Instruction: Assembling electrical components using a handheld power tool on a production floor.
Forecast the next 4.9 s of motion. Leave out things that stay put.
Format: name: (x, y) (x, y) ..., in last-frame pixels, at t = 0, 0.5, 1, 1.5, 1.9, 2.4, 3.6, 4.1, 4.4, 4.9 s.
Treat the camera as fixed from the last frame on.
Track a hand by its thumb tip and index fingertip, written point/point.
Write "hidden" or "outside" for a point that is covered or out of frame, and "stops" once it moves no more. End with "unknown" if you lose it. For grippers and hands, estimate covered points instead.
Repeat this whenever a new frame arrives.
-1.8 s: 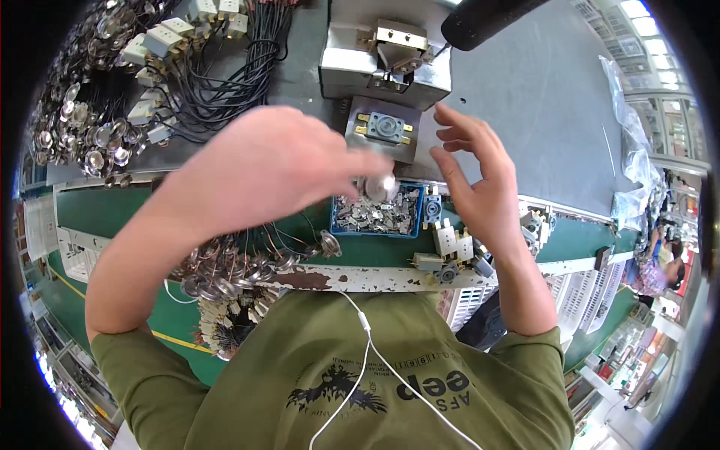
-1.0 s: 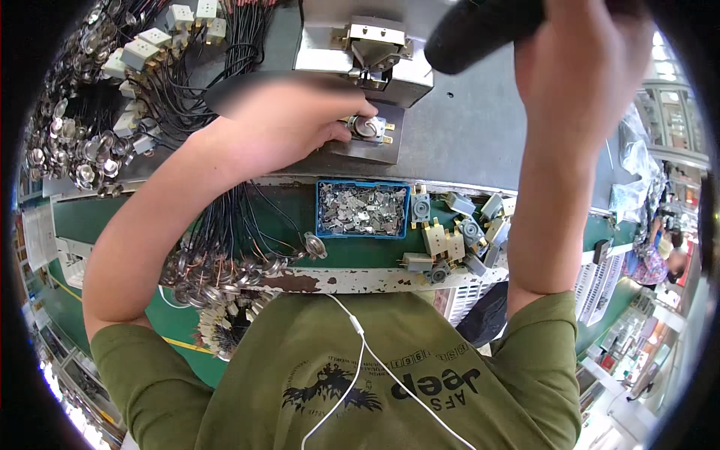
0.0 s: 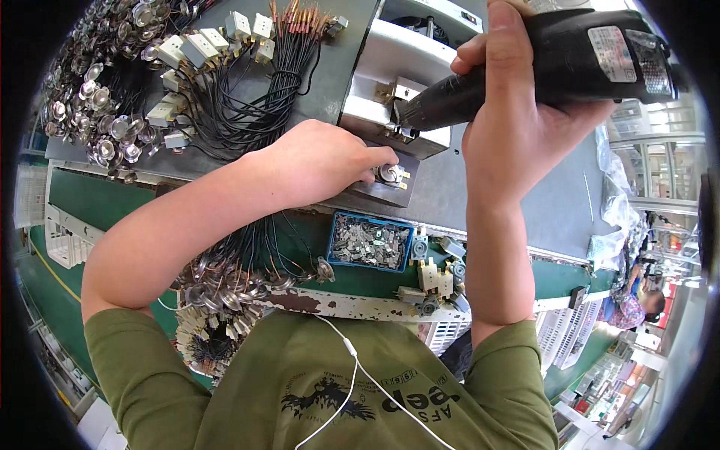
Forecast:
black electric screwdriver: (546, 70) (540, 122) (536, 125) (519, 134) (503, 135) (509, 155) (541, 72) (543, 142) (512, 121) (479, 107)
left hand: (363, 177)/(384, 162) (366, 175)/(382, 157) (366, 177)/(383, 161) (359, 168)/(383, 155) (364, 176)/(384, 158) (371, 218)/(379, 213) (364, 250)/(377, 244) (366, 183)/(365, 170) (352, 176)/(355, 172) (359, 177)/(362, 170)
right hand: outside/(520, 1) (515, 76)/(521, 68) (476, 82)/(489, 75) (484, 87)/(490, 77) (472, 94)/(482, 73) (588, 136)/(570, 95) (505, 17)/(564, 26) (492, 62)/(516, 46) (457, 68)/(486, 52) (424, 78)/(512, 56)

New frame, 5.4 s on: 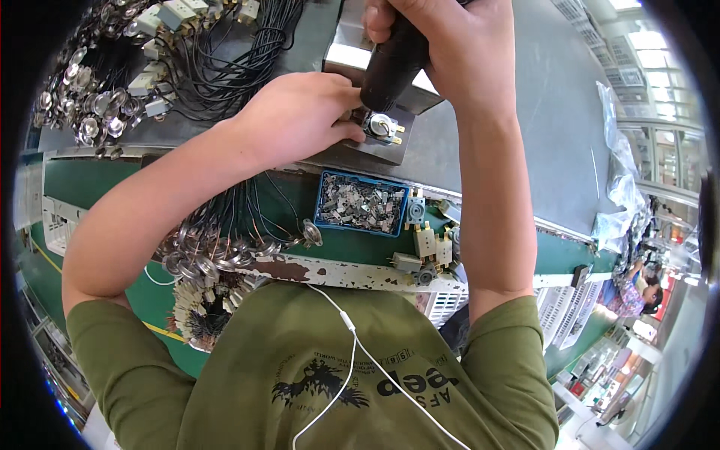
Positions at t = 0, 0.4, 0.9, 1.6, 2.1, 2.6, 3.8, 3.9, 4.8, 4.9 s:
black electric screwdriver: (402, 47) (448, 49) (451, 29) (559, 13) stops
grey thermostat body with brass terminals: (382, 128) (382, 128) (382, 128) (375, 116) outside outside outside outside hidden hidden
black capillary lead with metal disc: (380, 125) (380, 125) (380, 125) (373, 111) outside outside outside outside hidden hidden
grey thermostat body with brass terminals: hidden hidden hidden hidden hidden hidden hidden hidden (458, 214) (471, 224)
left hand: (357, 129)/(355, 104) (361, 135)/(363, 108) (359, 136)/(356, 113) (337, 134)/(362, 103) (321, 115)/(322, 106) (321, 111)/(319, 102) (300, 51)/(318, 34) (283, 36)/(287, 24) (243, 17)/(259, 1) (265, 22)/(278, 7)
right hand: outside (360, 10)/outside (365, 3)/outside (566, 61)/(663, 84) (487, 188)/(495, 159) (394, 143)/(387, 105) (330, 130)/(337, 117) (321, 134)/(329, 124) (454, 220)/(458, 206) (464, 224)/(473, 209)

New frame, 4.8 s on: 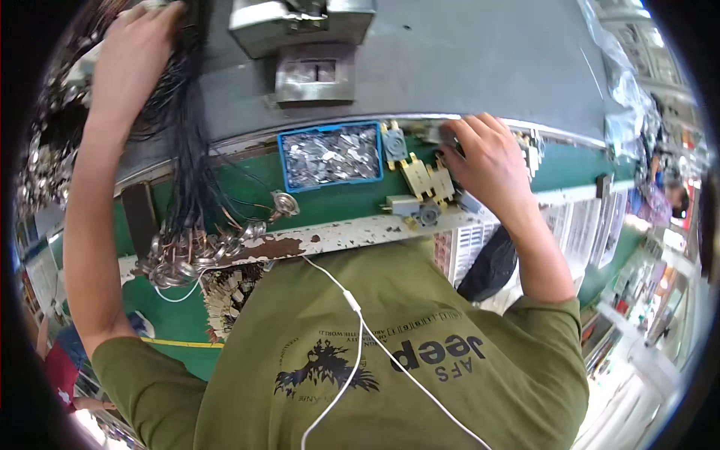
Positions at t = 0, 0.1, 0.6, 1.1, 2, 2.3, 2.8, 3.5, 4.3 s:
grey thermostat body with brass terminals: (452, 139) (468, 147) (385, 75) (330, 67) stops
black capillary lead with metal disc: hidden hidden hidden hidden hidden (341, 193) (339, 148) (369, 98) (405, 110)
left hand: (167, 24)/(176, 5) (189, 19)/(197, 1) (193, 52)/(195, 34) (186, 68)/(192, 42) (170, 85)/(179, 62) (168, 132)/(177, 114) (207, 70)/(223, 44) (302, 69)/(306, 53) (319, 132)/(320, 107)
right hand: (451, 148)/(450, 131) (463, 150)/(467, 130) (396, 103)/(399, 74) (351, 85)/(345, 49) (277, 160)/(267, 143) (267, 158)/(265, 143) (332, 163)/(331, 164) (373, 112)/(370, 100) (391, 132)/(381, 99)

